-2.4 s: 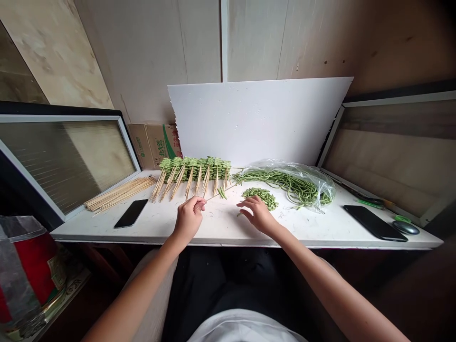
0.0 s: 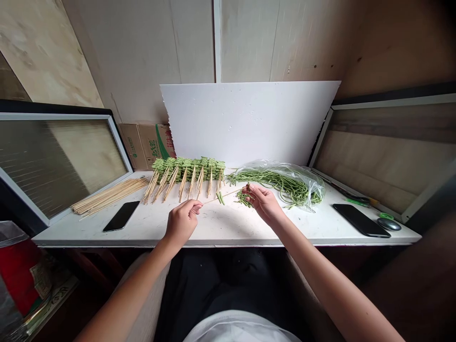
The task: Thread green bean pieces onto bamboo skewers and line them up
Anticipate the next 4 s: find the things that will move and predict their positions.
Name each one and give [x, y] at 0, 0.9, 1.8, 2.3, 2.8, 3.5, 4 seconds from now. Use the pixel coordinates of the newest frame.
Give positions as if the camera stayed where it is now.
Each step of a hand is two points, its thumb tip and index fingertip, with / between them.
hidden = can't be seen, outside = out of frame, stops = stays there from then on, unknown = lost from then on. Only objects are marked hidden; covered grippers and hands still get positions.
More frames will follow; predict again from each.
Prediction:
bamboo skewer with bean pieces: [220, 197] [219, 195] [219, 199] [224, 203] [225, 204] [214, 201] [215, 206]
short green bean piece: [248, 187] [246, 187] [244, 190] [229, 203] [228, 203] [216, 201] [217, 205]
left hand: [194, 206]/[201, 207] [190, 207]/[199, 206] [189, 210]/[200, 209] [201, 211]/[207, 215] [203, 210]/[208, 217] [195, 208]/[197, 213] [195, 211]/[197, 216]
right hand: [250, 185]/[247, 187] [248, 186]/[245, 188] [245, 190]/[244, 192] [233, 201]/[231, 202] [229, 204]/[229, 204] [246, 193]/[244, 191] [267, 187]/[264, 186]

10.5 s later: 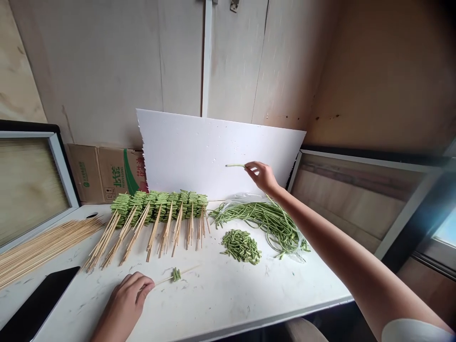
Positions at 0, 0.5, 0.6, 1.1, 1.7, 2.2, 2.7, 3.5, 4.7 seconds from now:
bamboo skewer with bean pieces: [175, 276] [164, 277] stops
short green bean piece: [178, 274] [168, 274] stops
long green bean: [261, 177] [238, 161] [236, 157] [196, 201] [192, 292] outside outside outside outside
green bean tip: hidden hidden hidden hidden hidden hidden hidden [228, 336] [258, 242]
left hand: [152, 282]/[151, 290] [140, 282]/[140, 290] [141, 280]/[142, 283] [166, 289]/[165, 264] [147, 281]/[153, 267] outside/[248, 316] [225, 327]/[231, 333] [221, 334]/[231, 338] [217, 319]/[217, 311]
right hand: [247, 168]/[243, 168] [246, 128]/[246, 126] [245, 125]/[246, 122] [206, 168]/[209, 167] [251, 249]/[245, 264] [213, 325]/outside [238, 335]/[232, 297] outside/[227, 340] [258, 244]/[256, 242]

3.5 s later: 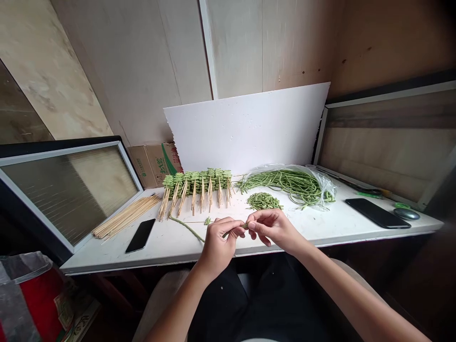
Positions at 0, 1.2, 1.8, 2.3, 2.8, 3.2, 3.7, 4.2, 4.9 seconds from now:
long green bean: [198, 237] [198, 232] [200, 232] [204, 232] [200, 236] [200, 234] [190, 229] [197, 234] [197, 233]
green bean tip: [247, 225] [280, 198] hidden hidden hidden hidden hidden hidden hidden
short green bean piece: hidden hidden hidden hidden hidden [249, 223] [255, 211] [257, 222] [257, 222]
left hand: [242, 224]/[249, 228] [240, 222]/[242, 224] [238, 218]/[242, 215] [249, 218]/[242, 205] [246, 223]/[247, 222] [243, 225]/[246, 234] [228, 214]/[231, 218] [235, 219]/[238, 208] [240, 221]/[239, 219]
right hand: [249, 226]/[247, 229] [279, 199]/[279, 199] [273, 189]/[275, 198] [255, 221]/[247, 210] [247, 223]/[245, 222] [246, 227]/[245, 227] [256, 214]/[255, 215] [254, 211]/[256, 216] [246, 219]/[244, 216]

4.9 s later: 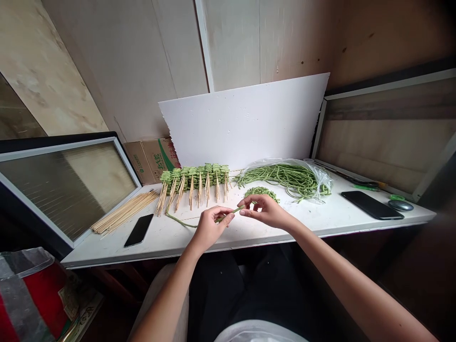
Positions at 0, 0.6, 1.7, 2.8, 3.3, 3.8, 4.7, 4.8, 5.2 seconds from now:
short green bean piece: hidden [240, 215] [255, 213] stops
short green bean piece: hidden hidden hidden hidden hidden hidden [255, 195] [255, 195] [252, 212]
left hand: [235, 215]/[235, 212] [237, 220]/[239, 219] [234, 216]/[234, 216] [234, 218]/[237, 214] [236, 220]/[234, 210] [234, 218]/[235, 216] [232, 221]/[238, 229] [235, 220]/[239, 226] [237, 221]/[239, 225]
right hand: [241, 212]/[239, 210] [244, 214]/[239, 218] [253, 215]/[254, 216] [254, 211]/[257, 215] [245, 207]/[240, 211] [238, 217]/[238, 214] [252, 197]/[250, 199] [252, 196]/[249, 197] [252, 209]/[251, 211]

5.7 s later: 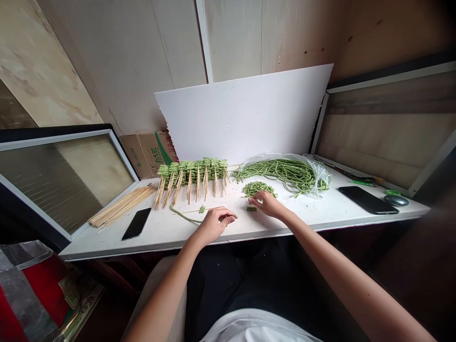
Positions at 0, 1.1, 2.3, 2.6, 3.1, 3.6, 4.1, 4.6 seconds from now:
short green bean piece: hidden hidden [245, 210] [260, 191] [250, 207] [251, 207] hidden hidden
left hand: [236, 217]/[238, 218] [233, 214]/[233, 211] [235, 218]/[238, 222] [231, 213]/[233, 214] [235, 215]/[236, 215] [235, 216]/[236, 215] [231, 215]/[228, 197] [231, 213]/[233, 214]
right hand: [247, 200]/[250, 206] [240, 206]/[240, 206] [240, 211]/[241, 212] [256, 191]/[255, 193] [250, 210]/[250, 210] [251, 211]/[253, 209] [233, 211]/[233, 210] [232, 215]/[233, 213]

